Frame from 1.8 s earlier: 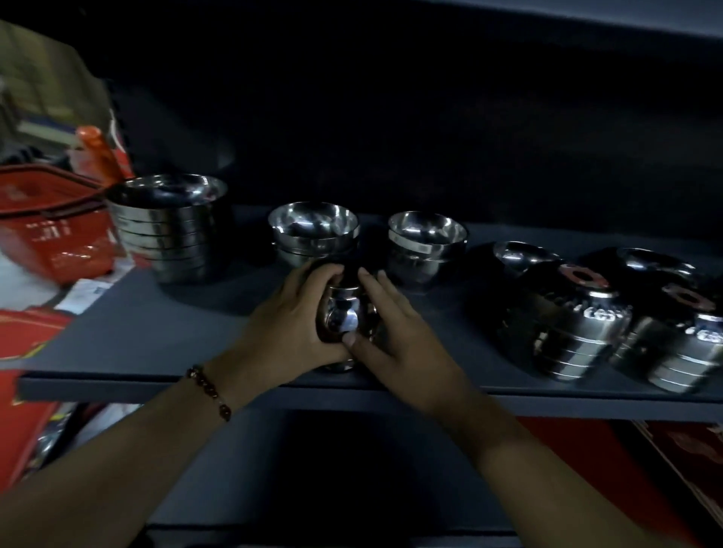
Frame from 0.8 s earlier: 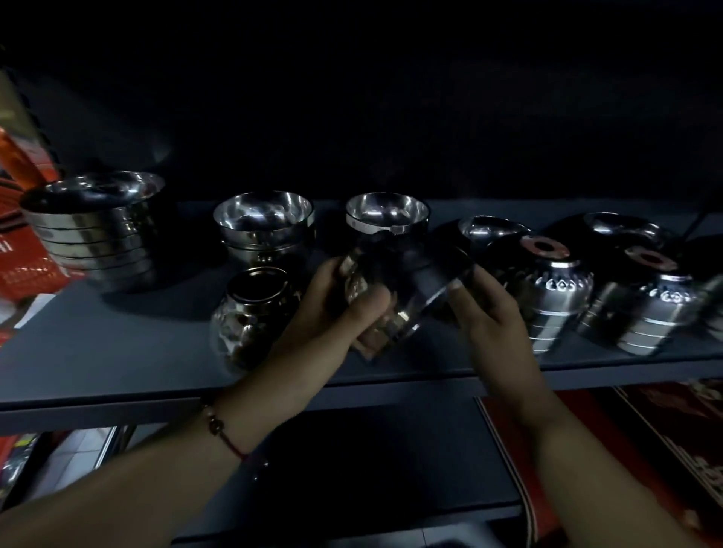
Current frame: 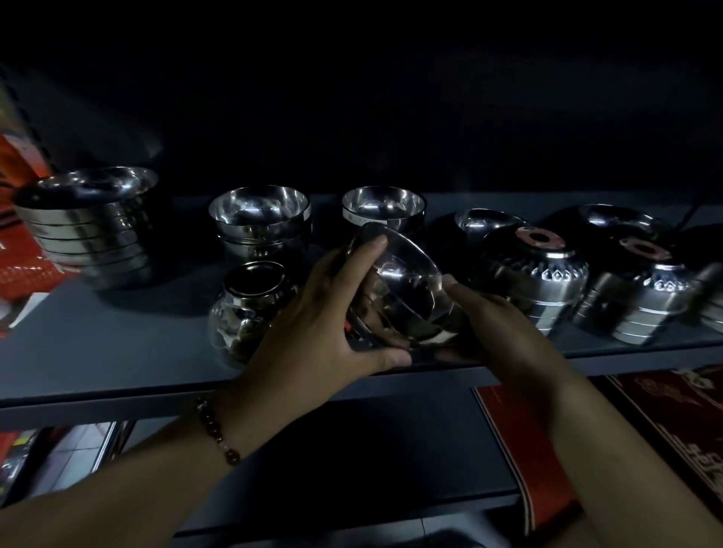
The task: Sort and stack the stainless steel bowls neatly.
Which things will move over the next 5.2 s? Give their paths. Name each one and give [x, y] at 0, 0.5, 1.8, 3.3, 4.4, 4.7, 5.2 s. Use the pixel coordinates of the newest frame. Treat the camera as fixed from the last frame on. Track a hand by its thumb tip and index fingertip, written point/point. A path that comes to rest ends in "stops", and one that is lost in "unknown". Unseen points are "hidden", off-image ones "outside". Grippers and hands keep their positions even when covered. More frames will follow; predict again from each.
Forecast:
plain steel bowl: [401, 292] [387, 260] [383, 192] [382, 201] stops
plain steel bowl: [252, 310] [252, 310] [252, 310] [249, 311] [367, 281] [381, 286] [360, 254]
left hand: [415, 367]/[388, 232] [394, 304]/[358, 247] [383, 216]/[371, 186] [273, 359]/[228, 278] [296, 279]/[316, 250] [356, 355]/[328, 241] [361, 292]/[314, 221]
right hand: [440, 275]/[417, 293] [397, 311]/[406, 242] [399, 222]/[395, 195] [262, 353]/[274, 278] [395, 263]/[381, 269] [408, 278]/[398, 295] [384, 279]/[401, 210]

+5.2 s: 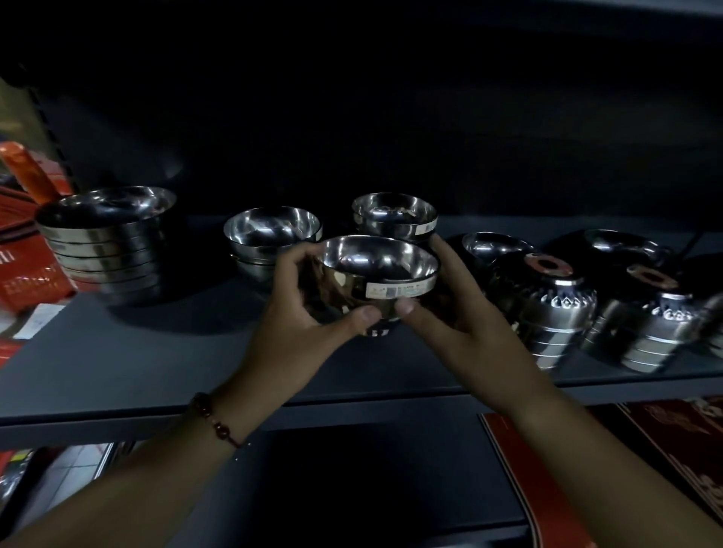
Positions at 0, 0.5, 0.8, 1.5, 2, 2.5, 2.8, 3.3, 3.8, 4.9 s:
plain steel bowl: [375, 278] [407, 194] [410, 174] [391, 200] stops
patterned steel bowl with red sticker: [544, 289] [544, 289] [544, 289] [544, 289] [544, 289] [567, 293] [560, 295] [478, 298] [513, 280] [644, 311]
patterned steel bowl with red sticker: hidden hidden hidden hidden hidden [555, 335] [547, 338] [465, 343] [440, 296] [440, 296]
patterned steel bowl with red sticker: hidden hidden hidden hidden hidden [559, 348] [552, 352] [471, 358] [449, 344] [449, 344]
patterned steel bowl with red sticker: hidden hidden hidden hidden hidden [559, 360] [553, 365] [473, 371] [449, 356] [449, 356]
left hand: [378, 318]/[333, 247] [402, 228]/[358, 172] [405, 202]/[376, 162] [390, 238]/[362, 189] [469, 309]/[455, 251] [560, 341]/[537, 251] [546, 349]/[514, 258] [464, 354]/[441, 264] [498, 339]/[469, 227] [636, 374]/[619, 319]
right hand: [402, 306]/[419, 239] [418, 228]/[445, 171] [421, 206]/[440, 167] [401, 235]/[434, 178] [515, 288]/[523, 238] [559, 329]/[603, 270] [549, 344]/[577, 286] [476, 355]/[504, 282] [503, 339]/[557, 253] [681, 312]/[665, 357]

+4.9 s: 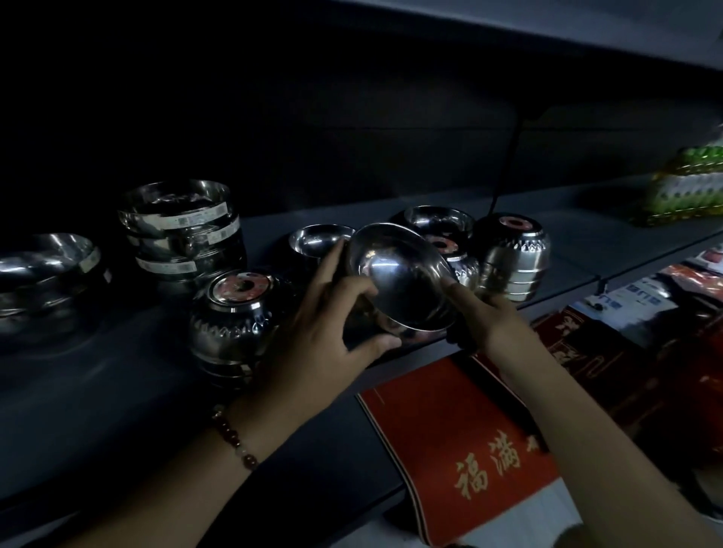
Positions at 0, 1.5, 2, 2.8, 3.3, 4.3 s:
patterned steel bowl with red sticker: [400, 282] [330, 214] [331, 236] stops
patterned steel bowl with red sticker: [241, 316] [241, 316] [241, 316] [241, 316] [200, 315] [300, 280]
left hand: [398, 344]/[378, 296] [332, 245]/[311, 202] [342, 284]/[321, 231] [260, 350]/[251, 279] [244, 367]/[215, 282] [311, 335]/[269, 253]
right hand: [441, 274]/[440, 316] [345, 249]/[346, 231] [340, 269]/[346, 229] [275, 343]/[277, 276] [240, 354]/[262, 275] [362, 288]/[357, 229]

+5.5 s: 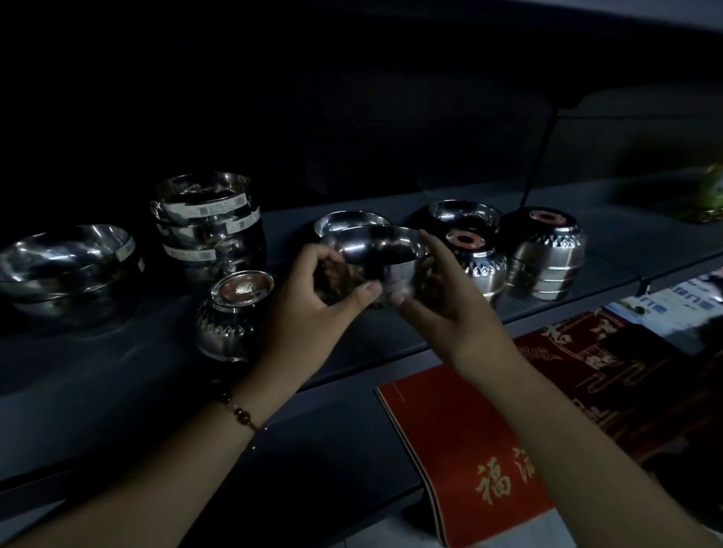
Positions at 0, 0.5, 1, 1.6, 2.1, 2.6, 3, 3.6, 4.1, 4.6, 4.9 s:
patterned steel bowl with red sticker: [375, 262] [359, 198] [352, 216] [344, 217] stops
patterned steel bowl with red sticker: [239, 311] [239, 311] [239, 311] [239, 311] [259, 310] [253, 311] [248, 291] [301, 283] [359, 296] [349, 284] [350, 246]
left hand: [380, 288]/[352, 264] [359, 229]/[343, 207] [342, 226]/[335, 213] [332, 289]/[322, 238] [278, 349]/[250, 266] [269, 356]/[245, 269] [261, 341]/[222, 242] [260, 298]/[274, 263] [329, 338]/[296, 246] [355, 324]/[323, 279] [357, 274]/[327, 230]
right hand: [391, 295]/[411, 231] [368, 233]/[378, 208] [361, 237]/[364, 213] [353, 278]/[354, 232] [267, 355]/[274, 282] [268, 358]/[271, 281] [279, 337]/[283, 254] [337, 269]/[336, 231] [389, 303]/[378, 308] [402, 263]/[404, 239] [367, 278]/[383, 222]

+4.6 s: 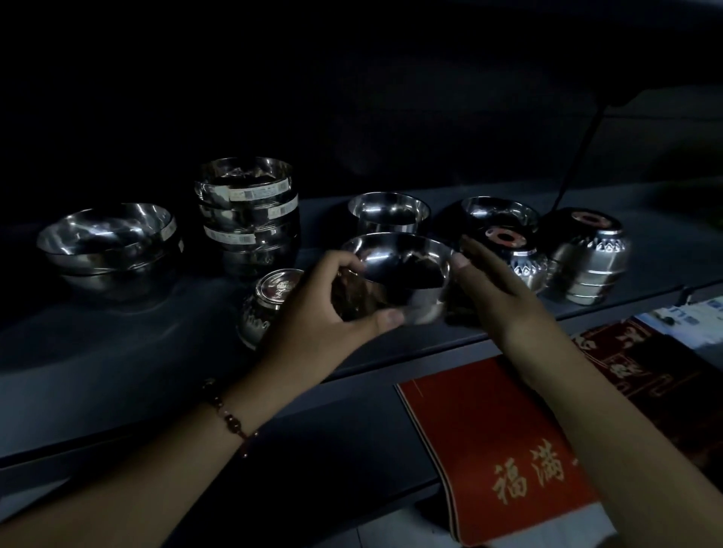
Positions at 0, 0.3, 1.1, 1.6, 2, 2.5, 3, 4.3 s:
patterned steel bowl with red sticker: [395, 277] [399, 238] [394, 180] [391, 198] stops
patterned steel bowl with red sticker: [272, 305] [272, 305] [272, 305] [272, 305] [272, 305] [291, 312] [301, 299] [401, 287]
left hand: [405, 317]/[372, 270] [407, 267]/[376, 221] [384, 207]/[370, 177] [379, 230]/[371, 190] [330, 294]/[322, 247] [313, 356]/[286, 277] [318, 343]/[293, 262] [405, 328]/[377, 275]
right hand: [454, 258]/[451, 234] [415, 271]/[434, 215] [408, 213]/[414, 193] [401, 233]/[413, 191] [373, 299]/[368, 243] [313, 356]/[314, 283] [329, 344]/[326, 262] [458, 256]/[448, 263]

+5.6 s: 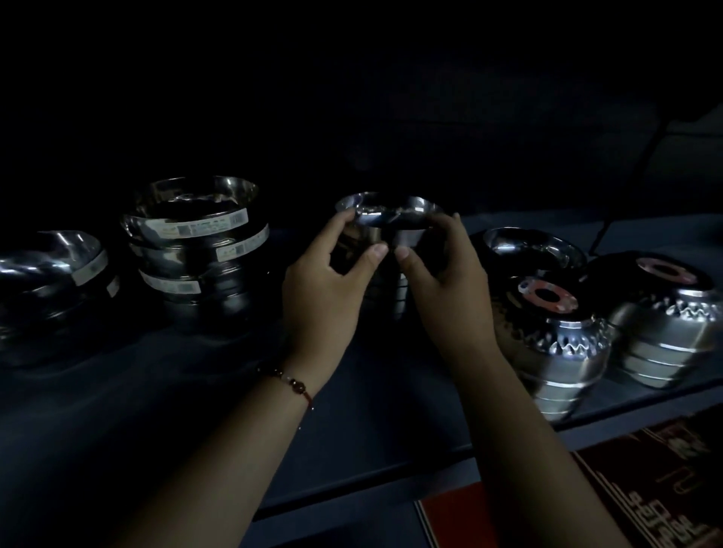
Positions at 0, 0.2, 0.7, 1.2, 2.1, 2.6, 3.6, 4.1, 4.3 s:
patterned steel bowl with red sticker: [550, 324] [550, 324] [550, 324] [550, 324] [553, 304] [537, 380] [407, 254] [393, 178] [390, 200]
left hand: [380, 242]/[361, 208] [379, 249]/[363, 214] [393, 300]/[379, 250] [542, 388]/[524, 301] [561, 390]/[510, 266] [477, 538]/[509, 386] [370, 313]/[334, 221] [380, 221]/[350, 165] [380, 227]/[355, 178]
right hand: [402, 249]/[416, 213] [394, 263]/[416, 221] [424, 319]/[437, 243] [586, 395]/[625, 314] [590, 415]/[658, 283] [622, 391]/[593, 400] [419, 334]/[486, 215] [415, 232]/[457, 166] [414, 234]/[443, 182]

